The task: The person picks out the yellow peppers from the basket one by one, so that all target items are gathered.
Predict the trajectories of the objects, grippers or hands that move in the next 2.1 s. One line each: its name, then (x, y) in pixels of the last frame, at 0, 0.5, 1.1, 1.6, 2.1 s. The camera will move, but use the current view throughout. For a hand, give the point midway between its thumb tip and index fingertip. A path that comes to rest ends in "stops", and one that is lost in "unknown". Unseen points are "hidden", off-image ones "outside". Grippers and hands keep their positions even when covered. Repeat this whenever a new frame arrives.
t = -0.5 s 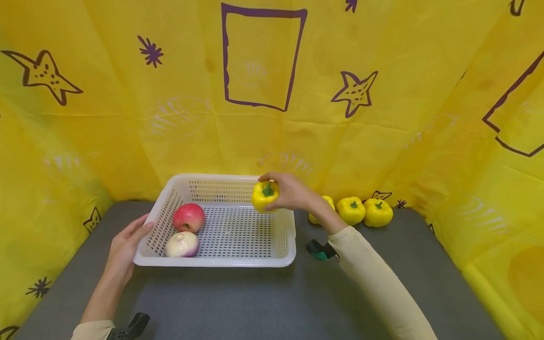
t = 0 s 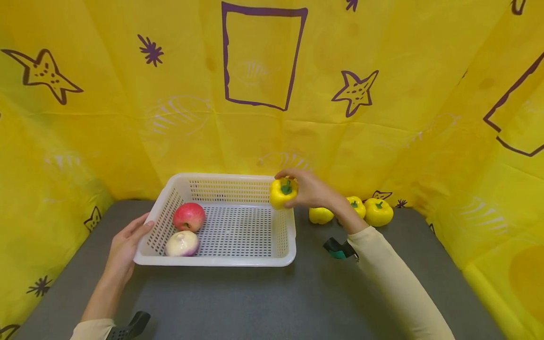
yellow bell pepper: (283, 193) (304, 188) (347, 185) (376, 188) (401, 185)
right hand: (277, 193) (299, 189) (343, 186) (372, 190) (398, 185)

